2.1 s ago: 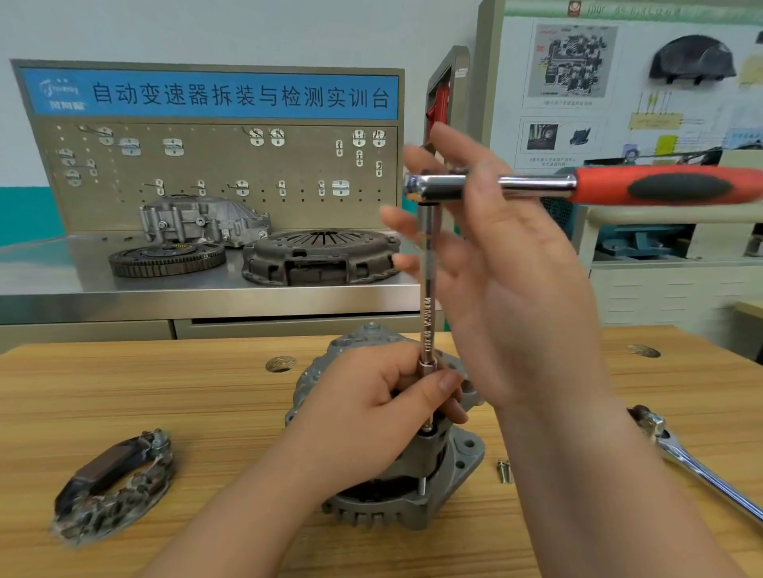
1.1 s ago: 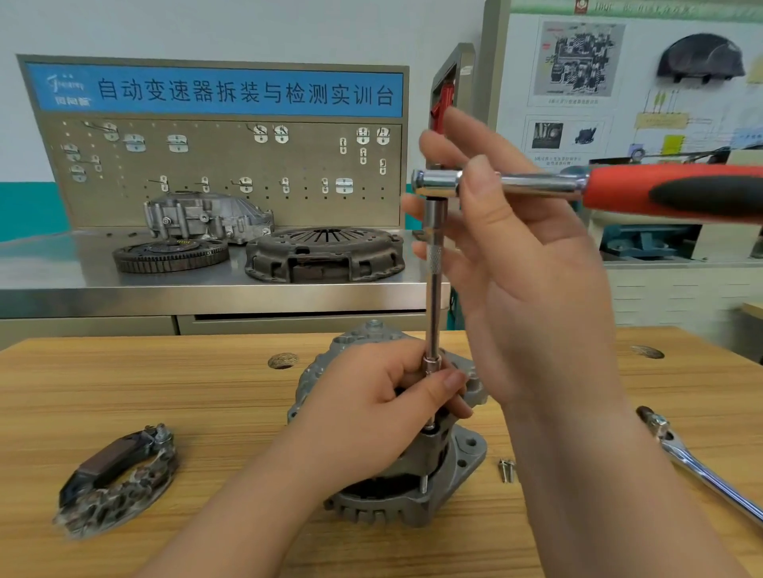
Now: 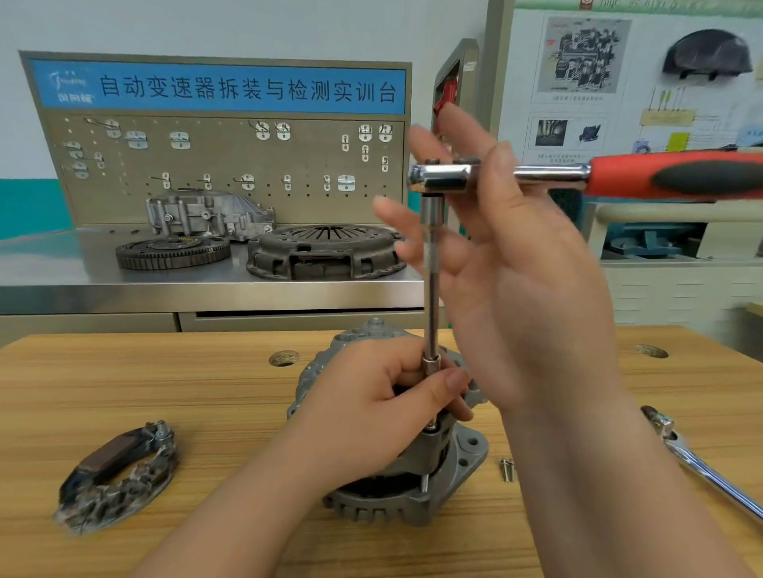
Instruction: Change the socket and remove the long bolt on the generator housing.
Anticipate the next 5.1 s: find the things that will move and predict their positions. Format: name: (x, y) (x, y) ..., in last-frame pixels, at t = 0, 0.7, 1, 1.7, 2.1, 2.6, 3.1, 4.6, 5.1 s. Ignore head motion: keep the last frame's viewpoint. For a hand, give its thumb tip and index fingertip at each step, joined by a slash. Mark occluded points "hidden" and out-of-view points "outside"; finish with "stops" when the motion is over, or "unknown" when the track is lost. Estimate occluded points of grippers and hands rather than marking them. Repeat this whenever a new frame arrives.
red-handled ratchet wrench with extension and socket: (536, 175) (537, 176) (494, 178) (542, 178) (535, 175) (542, 178) (533, 174) (544, 179) (546, 176)
right hand: (483, 147)/(437, 122) (479, 146)/(438, 127) (511, 151)/(421, 142) (473, 163)/(454, 130) (491, 147)/(436, 130) (483, 156)/(450, 119) (475, 161)/(446, 122) (475, 165)/(457, 112) (487, 161)/(460, 120)

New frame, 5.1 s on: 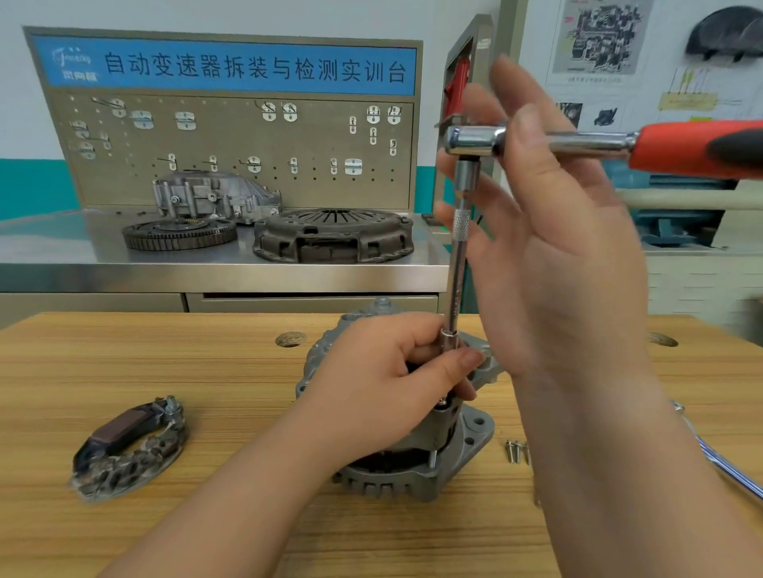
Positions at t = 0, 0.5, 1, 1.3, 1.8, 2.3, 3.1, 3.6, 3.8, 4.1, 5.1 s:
red-handled ratchet wrench with extension and socket: (570, 144) (567, 142) (565, 140) (557, 141) (554, 141) (561, 141) (520, 144) (513, 142) (553, 146) (554, 142) (566, 140)
left hand: (469, 350)/(471, 371) (472, 345)/(478, 368) (473, 340)/(478, 372) (474, 341)/(479, 373) (479, 337)/(482, 370) (473, 336)/(481, 368) (481, 338)/(494, 361) (478, 338)/(486, 380) (469, 344)/(480, 374) (478, 337)/(487, 368) (474, 336)/(483, 368)
right hand: (509, 126)/(481, 81) (511, 119)/(486, 77) (503, 119)/(474, 78) (506, 122)/(460, 101) (499, 115)/(451, 95) (497, 113)/(459, 79) (532, 115)/(447, 105) (531, 108)/(444, 106) (489, 121)/(460, 71) (528, 109)/(449, 97) (510, 112)/(465, 87)

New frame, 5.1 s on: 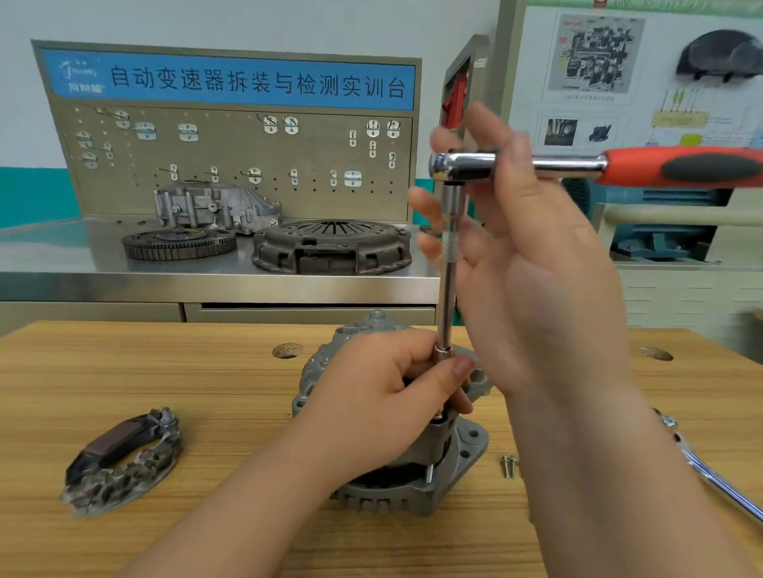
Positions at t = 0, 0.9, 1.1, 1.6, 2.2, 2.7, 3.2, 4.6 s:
red-handled ratchet wrench with extension and socket: (554, 166) (545, 168) (551, 169) (554, 166) (511, 171) (511, 171) (514, 173) (509, 169)
right hand: (500, 140)/(458, 115) (511, 139)/(447, 126) (495, 140)/(465, 103) (499, 144)/(461, 108) (520, 150)/(448, 130) (523, 143)/(449, 133) (529, 146)/(448, 135) (521, 143)/(443, 133)

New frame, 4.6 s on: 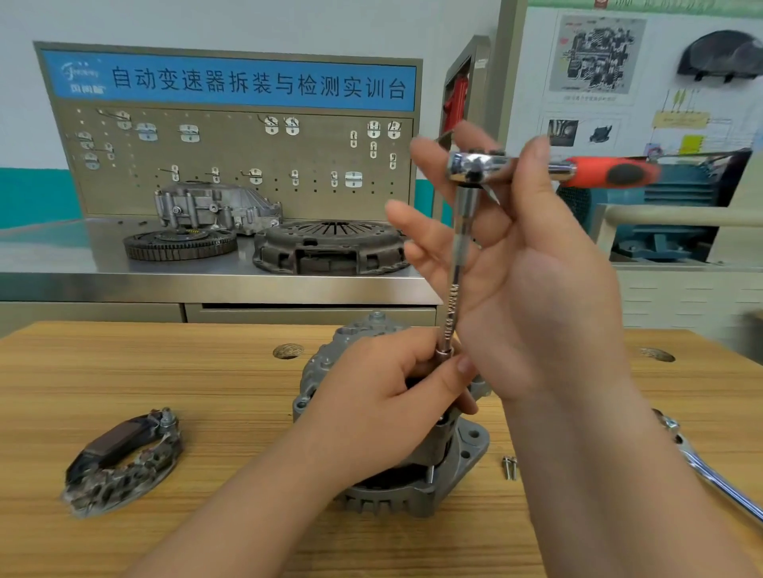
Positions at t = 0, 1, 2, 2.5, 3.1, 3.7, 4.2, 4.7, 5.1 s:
red-handled ratchet wrench with extension and socket: (510, 168) (516, 170) (516, 168) (513, 170) (563, 169) stops
right hand: (522, 142)/(443, 133) (525, 150)/(459, 139) (523, 142)/(449, 131) (526, 143)/(449, 136) (501, 145)/(476, 104) (510, 136)/(462, 111) (506, 135)/(469, 100) (518, 133)/(470, 95) (521, 134)/(482, 87)

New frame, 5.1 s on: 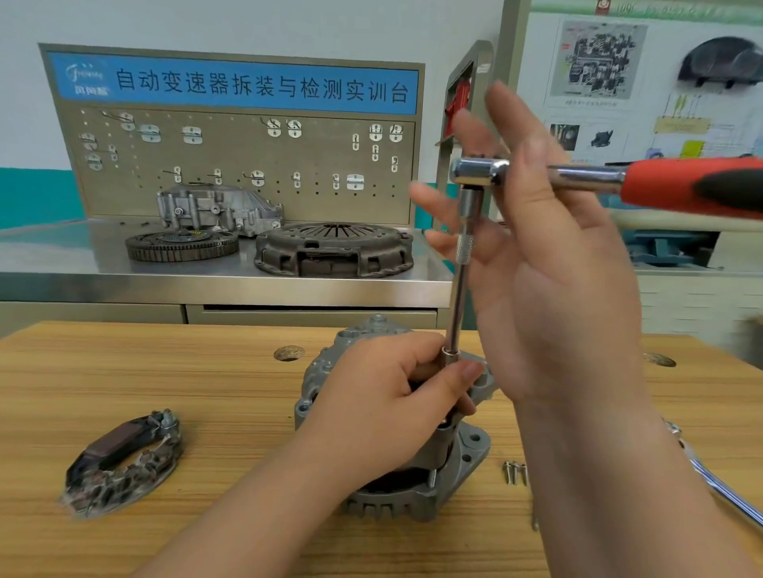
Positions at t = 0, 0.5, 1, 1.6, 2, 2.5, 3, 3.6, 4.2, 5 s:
red-handled ratchet wrench with extension and socket: (572, 176) (569, 173) (571, 180) (516, 174) (520, 175) (522, 176) (509, 173) (567, 175) stops
right hand: (525, 141)/(487, 94) (514, 146)/(476, 105) (533, 146)/(473, 126) (526, 153)/(457, 146) (538, 151)/(457, 137) (533, 154)/(451, 154) (519, 146)/(453, 141) (506, 146)/(479, 105) (501, 138)/(468, 91) (517, 142)/(454, 115)

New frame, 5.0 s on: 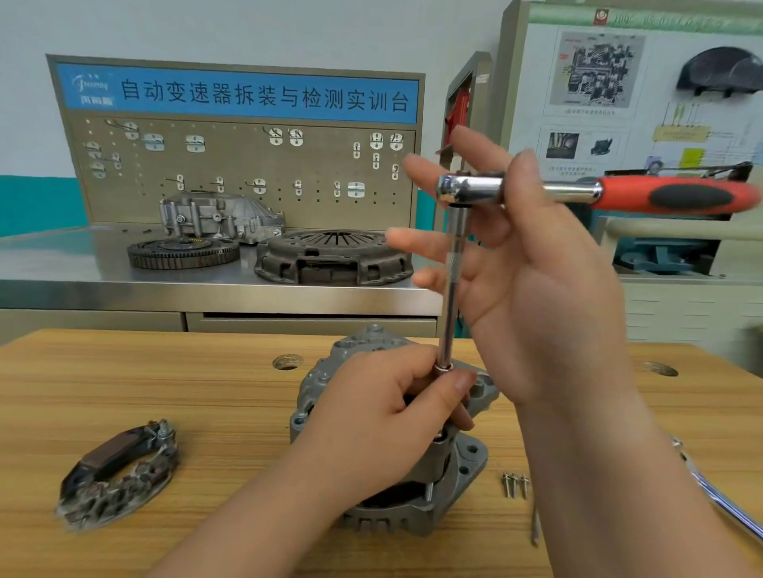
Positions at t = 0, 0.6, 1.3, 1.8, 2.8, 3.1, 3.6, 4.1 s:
red-handled ratchet wrench with extension and socket: (556, 191) (567, 193) (569, 193) (572, 197) (512, 191) (565, 202) (558, 200) (547, 200)
right hand: (509, 158)/(446, 131) (511, 152)/(467, 132) (526, 146)/(458, 121) (536, 153)/(459, 130) (523, 161)/(431, 156) (505, 166)/(476, 132) (495, 173)/(460, 139) (482, 174)/(452, 120)

